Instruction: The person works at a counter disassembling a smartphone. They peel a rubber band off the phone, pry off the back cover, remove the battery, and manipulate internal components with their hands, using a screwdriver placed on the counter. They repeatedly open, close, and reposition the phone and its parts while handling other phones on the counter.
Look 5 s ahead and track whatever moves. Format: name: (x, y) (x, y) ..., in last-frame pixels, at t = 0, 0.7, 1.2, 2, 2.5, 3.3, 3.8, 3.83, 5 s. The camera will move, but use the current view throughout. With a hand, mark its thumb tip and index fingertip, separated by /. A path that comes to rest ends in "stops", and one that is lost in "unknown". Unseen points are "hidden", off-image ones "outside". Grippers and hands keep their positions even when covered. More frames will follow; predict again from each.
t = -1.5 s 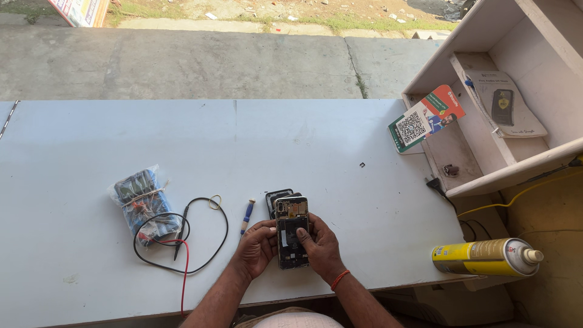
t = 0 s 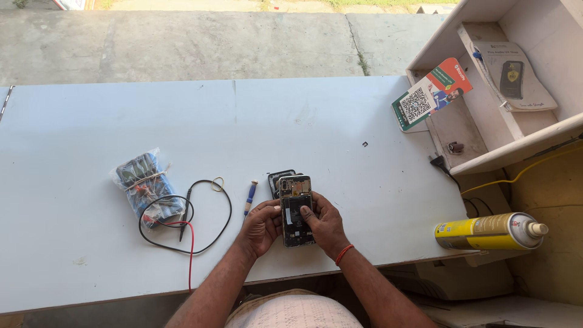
opened phone with exposed circuit board: (296, 210) (296, 210) (306, 206) (347, 210) (353, 208) (349, 210) (345, 200) stops
left hand: (277, 207)/(286, 199) (278, 207)/(287, 200) (259, 209)/(270, 203) (257, 213)/(237, 195) (262, 211)/(239, 192) (275, 211)/(241, 193) stops
right hand: (302, 207)/(301, 193) (302, 208)/(301, 193) (313, 201)/(308, 190) (360, 197)/(324, 200) (370, 196)/(330, 194) (364, 199)/(329, 196) (361, 187)/(333, 183) (361, 187)/(333, 183) (366, 186)/(337, 181)

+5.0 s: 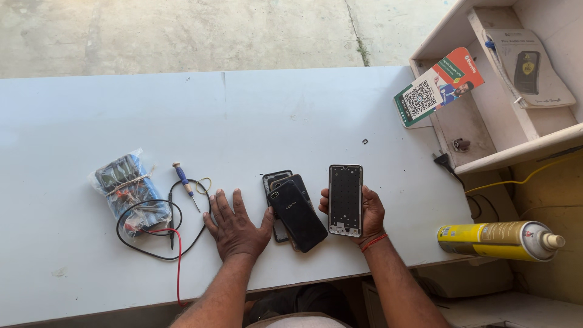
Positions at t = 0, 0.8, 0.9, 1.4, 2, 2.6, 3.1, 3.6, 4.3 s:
opened phone with exposed circuit board: (345, 200) (342, 199) (343, 200) (345, 203) (344, 202) (344, 202) (336, 194) (324, 178) (324, 178)
black Oppo phone housing: (298, 216) (298, 216) (298, 216) (298, 216) (298, 216) (298, 216) (298, 216) (289, 204) (301, 203)
right hand: (365, 186)/(335, 180) (362, 182)/(331, 181) (361, 181)/(332, 182) (362, 183)/(334, 183) (366, 190)/(333, 183) (362, 196)/(331, 184) (323, 200)/(340, 179) (284, 229)/(306, 193) (301, 219)/(318, 191)

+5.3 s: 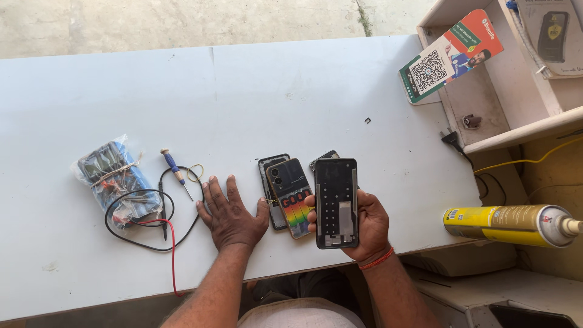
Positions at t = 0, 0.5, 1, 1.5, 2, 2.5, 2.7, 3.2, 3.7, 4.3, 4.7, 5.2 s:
black Oppo phone housing: (336, 203) (344, 203) (345, 179) (313, 185) stops
phone with rainbow GOOD case: (292, 198) (292, 198) (292, 198) (292, 196) (307, 196) (314, 196) (319, 198) (325, 206) (326, 200) (347, 178) (351, 183) (351, 183)
right hand: (359, 189)/(323, 184) (367, 187)/(331, 185) (331, 189)/(347, 167) (284, 212)/(308, 178) (318, 202)/(304, 174) (333, 203)/(306, 172) (341, 202)/(310, 173) (350, 208)/(312, 180) (349, 194)/(315, 176) (330, 187)/(345, 162) (278, 199)/(303, 171) (276, 202)/(287, 184)

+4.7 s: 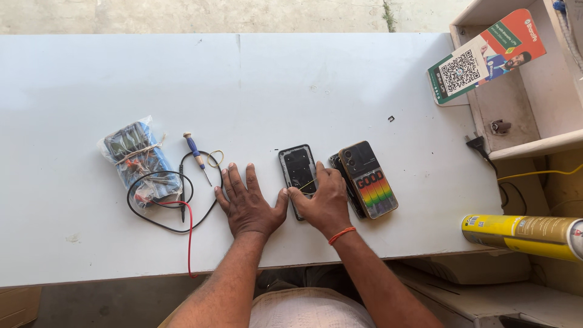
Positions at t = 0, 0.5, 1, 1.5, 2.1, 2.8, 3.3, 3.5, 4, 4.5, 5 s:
dark phone wrapped in a rubber band: (301, 181) (291, 184) (290, 183) (289, 180) (291, 178) (294, 180) (314, 182) (318, 185) (320, 186) (318, 187) (324, 190)
right hand: (292, 191)/(320, 165) (292, 194)/(303, 177) (295, 190)/(300, 174) (296, 183)/(296, 169) (297, 183)/(296, 169) (295, 185)/(292, 180) (334, 170)/(302, 171) (334, 171)/(303, 174) (336, 173)/(305, 174) (335, 172)/(305, 175) (340, 181)/(306, 181)

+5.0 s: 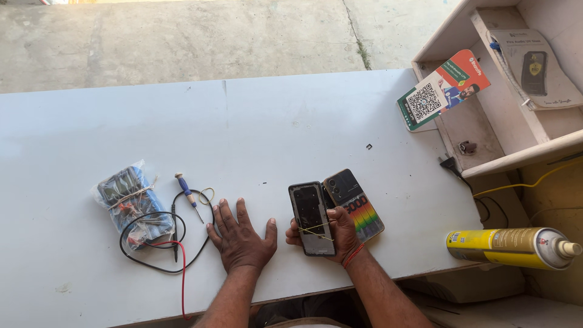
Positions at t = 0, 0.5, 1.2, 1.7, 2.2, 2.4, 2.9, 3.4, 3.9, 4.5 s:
phone with rainbow GOOD case: (354, 206) (354, 206) (354, 206) (354, 206) (354, 206) (354, 206) (354, 206) (350, 205) (367, 192) (300, 223)
dark phone wrapped in a rubber band: (312, 219) (311, 221) (311, 225) (310, 226) (299, 219) (296, 218) (303, 221) (303, 221) (307, 226) (321, 224)
left hand: (270, 224)/(238, 200) (269, 225)/(237, 200) (269, 225)/(237, 200) (270, 223)/(238, 200) (273, 221)/(239, 198) (273, 221)/(239, 198) (273, 218)/(238, 196) (287, 233)/(273, 216) (289, 231)/(275, 215) (292, 225)/(279, 218)
right hand: (328, 208)/(295, 210) (330, 217)/(296, 209) (328, 217)/(295, 212) (326, 217)/(294, 214) (312, 206)/(294, 210) (311, 209)/(296, 204) (311, 230)/(320, 203) (335, 230)/(360, 192) (375, 200)/(368, 198) (312, 235)/(308, 231)

